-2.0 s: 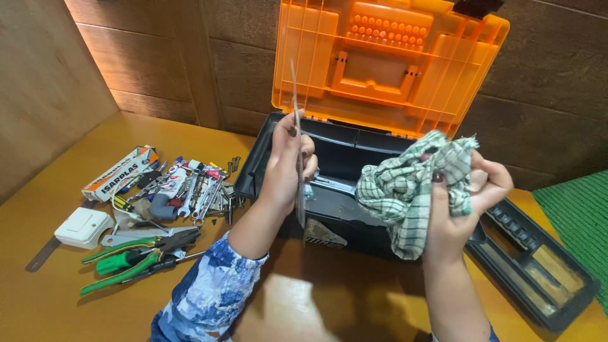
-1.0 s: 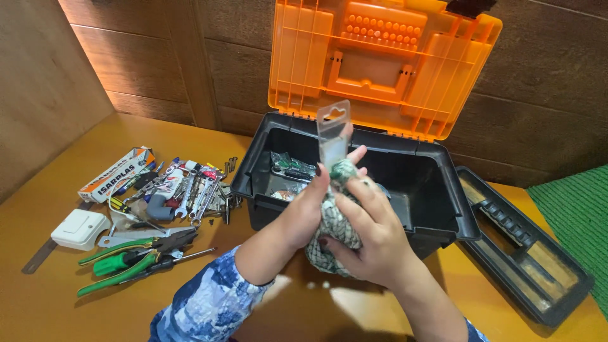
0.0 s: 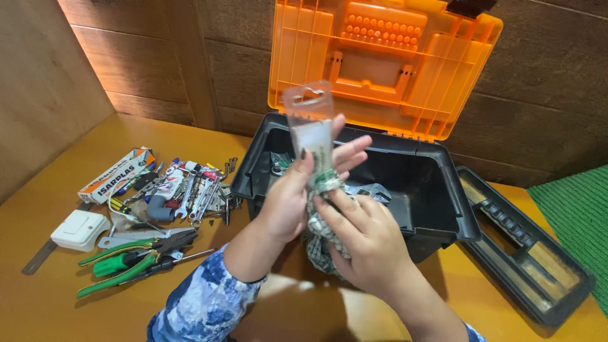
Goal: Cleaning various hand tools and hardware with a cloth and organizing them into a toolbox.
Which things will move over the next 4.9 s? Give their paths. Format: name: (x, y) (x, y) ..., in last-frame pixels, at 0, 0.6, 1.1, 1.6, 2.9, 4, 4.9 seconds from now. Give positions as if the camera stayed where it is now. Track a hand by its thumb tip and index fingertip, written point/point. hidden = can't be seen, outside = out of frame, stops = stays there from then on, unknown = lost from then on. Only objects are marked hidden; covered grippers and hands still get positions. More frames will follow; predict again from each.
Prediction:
clear plastic drill bit package: (316, 157) (264, 136) (252, 134) (307, 139) (320, 157) hidden (331, 153)
green and white checked cloth: (326, 223) (304, 221) (299, 222) (387, 209) (376, 197) (378, 201) (406, 189)
left hand: (306, 148)/(340, 120) (241, 118)/(277, 84) (221, 113)/(257, 76) (306, 168)/(310, 112) (309, 167)/(316, 128) (336, 208)/(376, 181) (324, 170)/(323, 119)
right hand: (331, 240)/(315, 202) (317, 251)/(291, 214) (313, 248)/(285, 218) (397, 214)/(406, 199) (374, 179)/(388, 173) (360, 206)/(405, 146) (395, 195)/(446, 154)

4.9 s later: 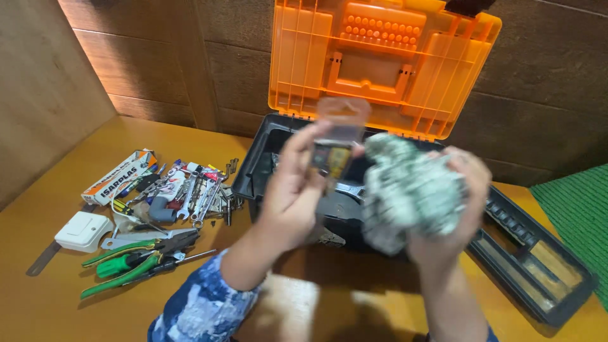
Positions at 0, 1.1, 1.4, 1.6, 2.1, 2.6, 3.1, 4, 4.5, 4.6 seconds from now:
clear plastic drill bit package: (334, 157) (324, 183) (317, 210) hidden hidden hidden hidden hidden hidden hidden
green and white checked cloth: (409, 193) (402, 185) (394, 186) (392, 186) (390, 184) (387, 186) (387, 187) (387, 187) (404, 181) (410, 178)
white and orange Isarplas glue box: (119, 177) (119, 177) (119, 177) (119, 177) (119, 177) (119, 177) (125, 173) (133, 156) (185, 107) (236, 116)
left hand: (327, 174)/(326, 123) (326, 181)/(332, 161) (322, 200)/(327, 202) (322, 194)/(329, 187) (300, 153)/(315, 140) (134, 168)/(111, 157) (127, 193)/(112, 188) (139, 156)/(115, 163) (182, 127)/(156, 96) (224, 137)/(205, 101)
right hand: (398, 199)/(449, 158) (404, 197)/(396, 166) (400, 198)/(389, 167) (398, 197)/(386, 167) (399, 197)/(385, 162) (397, 202)/(385, 163) (398, 202)/(385, 165) (396, 203)/(386, 165) (399, 181)/(412, 153) (405, 173)/(423, 147)

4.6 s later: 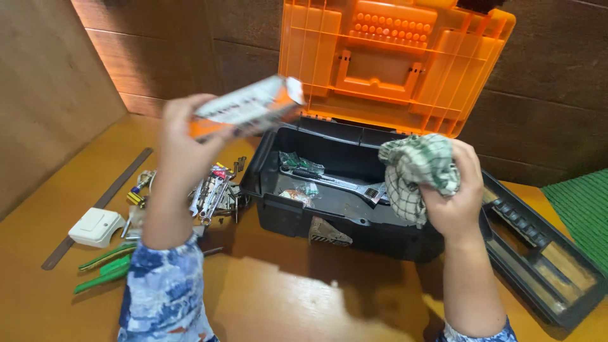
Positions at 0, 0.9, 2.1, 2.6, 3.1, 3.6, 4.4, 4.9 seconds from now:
green and white checked cloth: (416, 175) (411, 180) (408, 185) (452, 161) (421, 168) (450, 158) (349, 178) (345, 180)
white and orange Isarplas glue box: (243, 109) (353, 163) (350, 168) (340, 152) (359, 176) (362, 172) (389, 161) (392, 161)
left hand: (231, 133)/(213, 98) (333, 181)/(330, 143) (327, 185)/(330, 147) (322, 170)/(316, 133) (339, 200)/(347, 158) (337, 197)/(340, 161) (336, 191)/(342, 166) (342, 188)/(343, 170)
right hand: (412, 170)/(430, 144) (389, 171)/(426, 138) (389, 181)/(412, 148) (436, 161)/(454, 141) (400, 177)/(433, 146) (442, 160)/(491, 132) (350, 194)/(357, 169) (337, 197)/(350, 176)

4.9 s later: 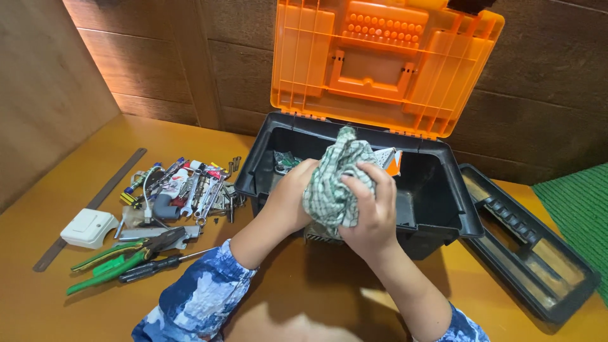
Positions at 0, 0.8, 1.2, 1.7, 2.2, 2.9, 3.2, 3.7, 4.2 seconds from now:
green and white checked cloth: (336, 181) (331, 197) (316, 202) (370, 177) (369, 185) (361, 190) (354, 189) (512, 157) (441, 157)
white and orange Isarplas glue box: (382, 161) (358, 156) (352, 158) (335, 147) (350, 153) (355, 144) (351, 141) (377, 188) (369, 195)
left hand: (333, 189)/(335, 171) (326, 191)/(325, 156) (326, 184)/(329, 173) (309, 166)/(323, 141) (340, 207)/(338, 157) (319, 167)/(326, 140) (321, 167)/(325, 139) (337, 200)/(353, 170) (333, 201)/(351, 175)
right hand: (329, 198)/(341, 177) (321, 227)/(338, 189) (311, 236)/(322, 204) (359, 196)/(386, 182) (339, 210)/(370, 182) (342, 216)/(373, 165) (336, 211)/(358, 174) (452, 192)/(473, 158) (440, 184)/(446, 165)

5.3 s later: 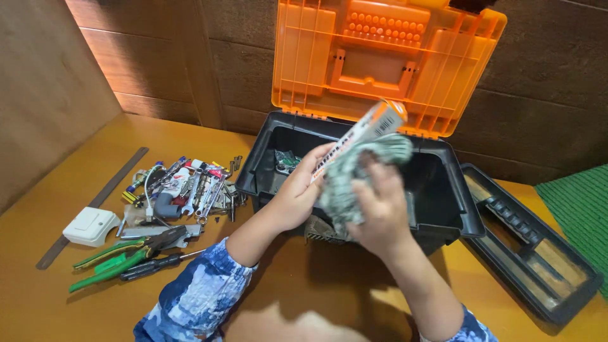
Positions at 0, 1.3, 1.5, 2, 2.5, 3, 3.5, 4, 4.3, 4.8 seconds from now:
green and white checked cloth: (355, 179) (368, 197) (399, 180) (391, 187) (362, 195) (366, 196) (488, 166) (447, 168) (457, 175) (388, 185)
white and orange Isarplas glue box: (355, 141) (354, 153) (361, 165) (358, 156) (359, 158) (359, 158) (371, 182) (371, 182) (373, 179) (361, 166)
left hand: (329, 175)/(340, 145) (349, 210)/(337, 150) (352, 219)/(349, 165) (348, 202)/(341, 152) (346, 205)/(347, 160) (346, 206)/(346, 158) (341, 211)/(358, 177) (342, 208)/(360, 175) (347, 205)/(359, 172) (343, 195)/(348, 164)
right hand: (345, 204)/(350, 180) (366, 197)/(369, 182) (398, 186)/(401, 169) (392, 188)/(398, 169) (369, 198)/(373, 177) (370, 203)/(374, 176) (486, 167)/(537, 145) (421, 169)/(447, 151) (431, 167)/(469, 154) (370, 197)/(392, 168)

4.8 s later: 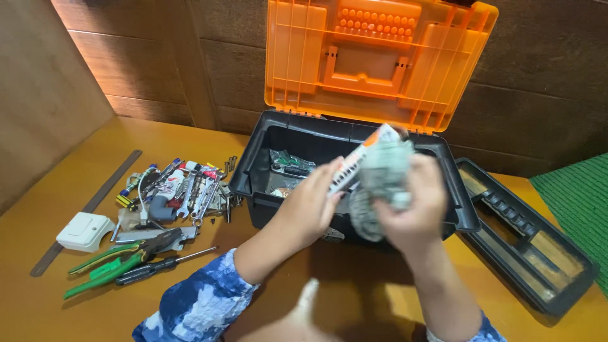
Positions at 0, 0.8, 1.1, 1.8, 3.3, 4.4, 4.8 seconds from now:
green and white checked cloth: (382, 182) (469, 150) (466, 152) (457, 153) (396, 193) (400, 193) (401, 193)
white and orange Isarplas glue box: (355, 163) (357, 156) (357, 181) (354, 200) (347, 201) stops
long dark hacksaw blade: (93, 203) (93, 203) (93, 203) (93, 203) (93, 203) (79, 188) (169, 53)
left hand: (338, 193)/(342, 162) (357, 170)/(344, 152) (343, 176)/(357, 160) (335, 208)/(332, 205) (298, 171)/(304, 145) (87, 177)/(91, 176) (160, 74)/(166, 43)
right hand: (365, 194)/(385, 165) (468, 146)/(480, 136) (465, 149)/(478, 139) (456, 152)/(467, 138) (400, 201)/(403, 195) (406, 203)/(406, 195) (398, 199)/(414, 200)

